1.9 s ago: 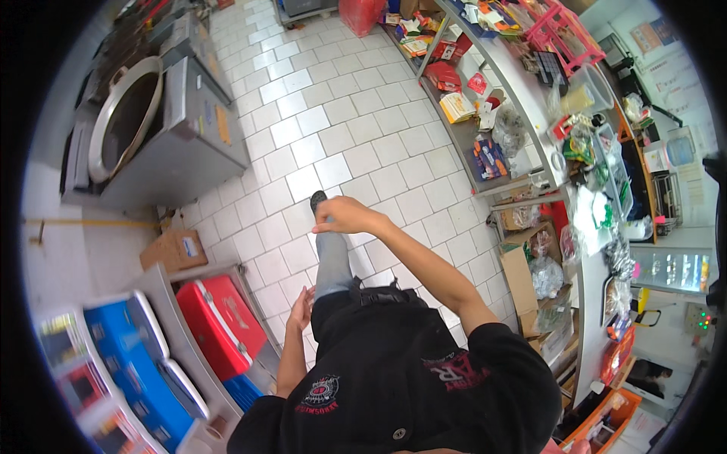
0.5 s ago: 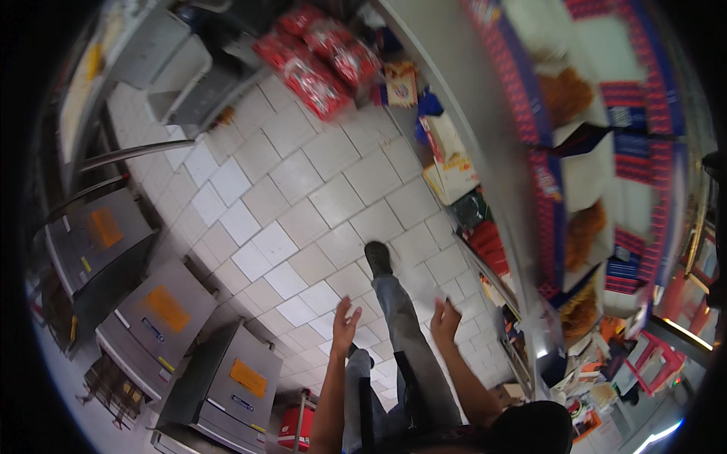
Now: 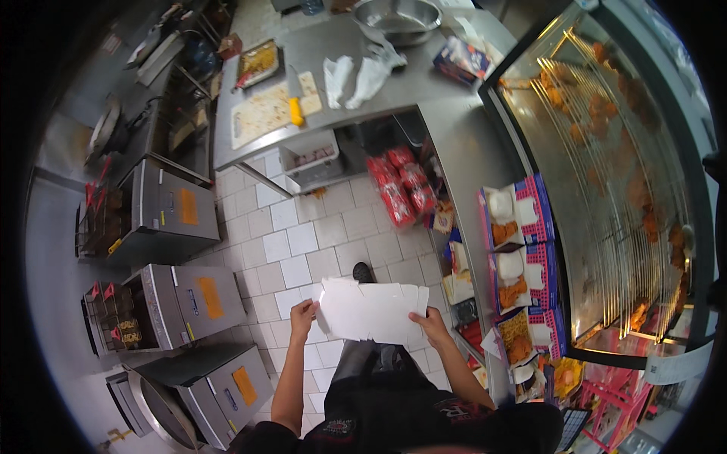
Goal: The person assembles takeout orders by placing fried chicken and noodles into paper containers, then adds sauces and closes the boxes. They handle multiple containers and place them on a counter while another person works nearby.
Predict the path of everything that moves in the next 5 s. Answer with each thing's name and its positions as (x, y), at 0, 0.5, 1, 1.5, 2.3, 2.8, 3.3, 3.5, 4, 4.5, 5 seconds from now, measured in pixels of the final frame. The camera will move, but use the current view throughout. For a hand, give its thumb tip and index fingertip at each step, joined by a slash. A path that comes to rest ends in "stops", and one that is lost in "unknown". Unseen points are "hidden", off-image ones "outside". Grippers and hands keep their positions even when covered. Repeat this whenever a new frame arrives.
white paper food box with orange and green print: (373, 312) (440, 119) (328, 134) (249, 182) (169, 254) (137, 186) (146, 123) (151, 97) (180, 52) (216, 3) outside
flat white paper box blank: (369, 309) (320, 91) (341, 73) stops
left hand: (317, 302)/(318, 302) (286, 132)/(287, 137) (283, 115)/(297, 122) (225, 180)/(220, 192) (165, 259)/(166, 264) (133, 183)/(131, 182) (150, 111)/(149, 112) (156, 86)/(157, 86) (185, 44)/(186, 46) outside outside
right hand: (409, 312)/(409, 308) (469, 165)/(472, 156) (378, 133)/(376, 131) (231, 179)/(217, 169) (156, 256)/(160, 255) (133, 182)/(133, 181) (154, 105)/(151, 101) (159, 83)/(156, 79) (186, 46)/(185, 43) outside outside

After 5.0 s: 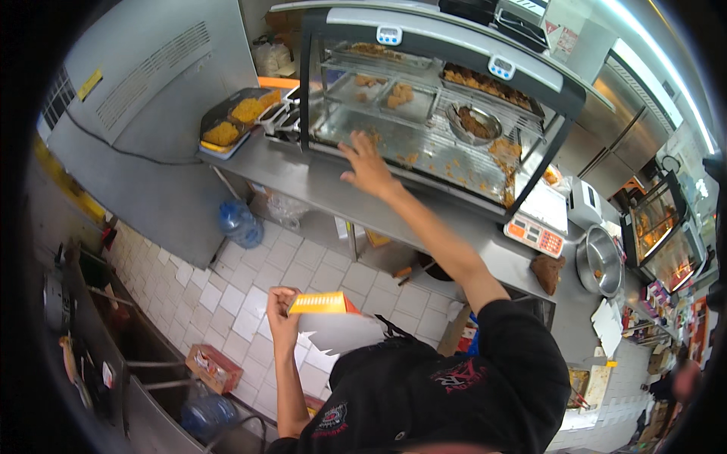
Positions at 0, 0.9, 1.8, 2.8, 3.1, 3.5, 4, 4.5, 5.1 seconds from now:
white paper food box with orange and green print: (335, 323) (330, 259) (339, 201) (346, 265) (386, 321) outside outside outside (611, 433)
sliding glass door of food warmer: (373, 102) (480, 137) (484, 141) (484, 141) (484, 141) (484, 141) hidden hidden hidden
left hand: (302, 304)/(299, 301) (294, 234)/(301, 232) (304, 180)/(309, 178) (339, 241)/(345, 227) (383, 285)/(385, 283) (430, 439)/(437, 440) outside outside (611, 437)/(611, 434)
right hand: (347, 179)/(344, 147) (487, 168)/(491, 139) (351, 121)/(345, 113) (352, 246)/(360, 216) (373, 305)/(405, 294) (439, 452)/(444, 451) outside outside (611, 445)/(611, 444)

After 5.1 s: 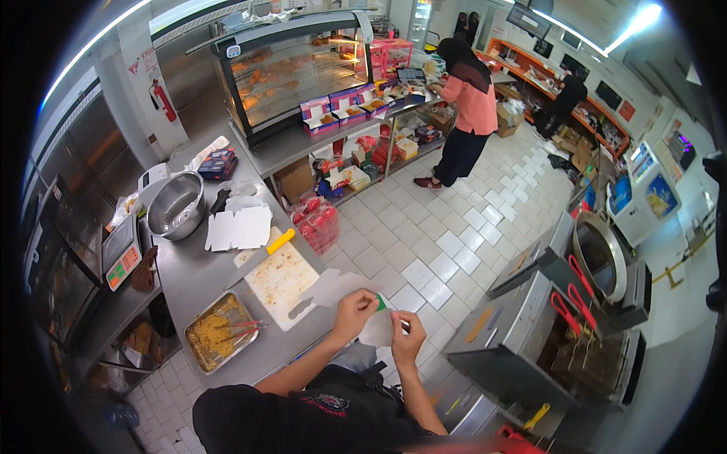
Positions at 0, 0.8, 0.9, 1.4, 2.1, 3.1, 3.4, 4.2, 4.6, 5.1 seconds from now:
white paper food box with orange and green print: (358, 306) (424, 154) (420, 144) (381, 127) (392, 121) (396, 237) (391, 314) (196, 414) (147, 410) (134, 388)
left hand: (377, 304)/(376, 299) (428, 166)/(420, 157) (408, 141)/(399, 136) (369, 105)/(368, 106) (386, 109)/(376, 109) (397, 250)/(385, 255) (410, 340)/(410, 344) (194, 437)/(187, 439) (139, 428)/(131, 424) (94, 378)/(99, 370)
right hand: (392, 314)/(396, 310) (431, 151)/(433, 148) (424, 141)/(422, 137) (391, 110)/(388, 114) (383, 101)/(378, 99) (380, 240)/(377, 236) (382, 307)/(375, 308) (189, 432)/(183, 430) (146, 429)/(131, 424) (95, 363)/(96, 355)

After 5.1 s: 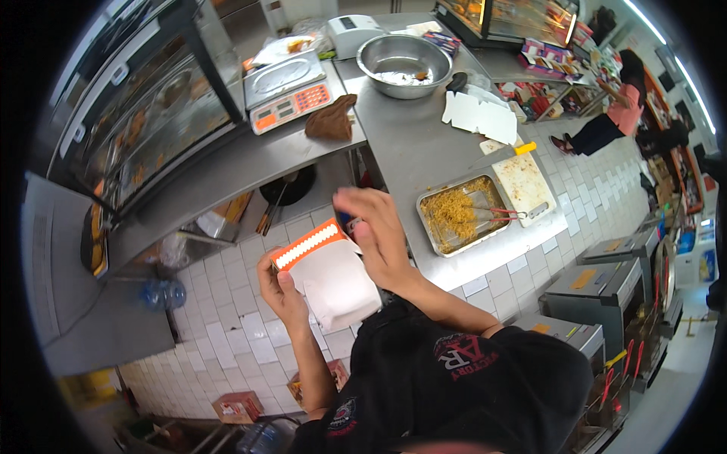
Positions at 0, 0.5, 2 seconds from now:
white paper food box with orange and green print: (329, 276) (357, 192) (273, 69)
clear plastic glove: (485, 94) (485, 94) (499, 91)
left hand: (284, 268)/(282, 249) (347, 161)/(343, 176) (331, 113)/(322, 101)
right hand: (352, 237)/(341, 219) (378, 141)/(365, 154) (508, 89)/(510, 98)

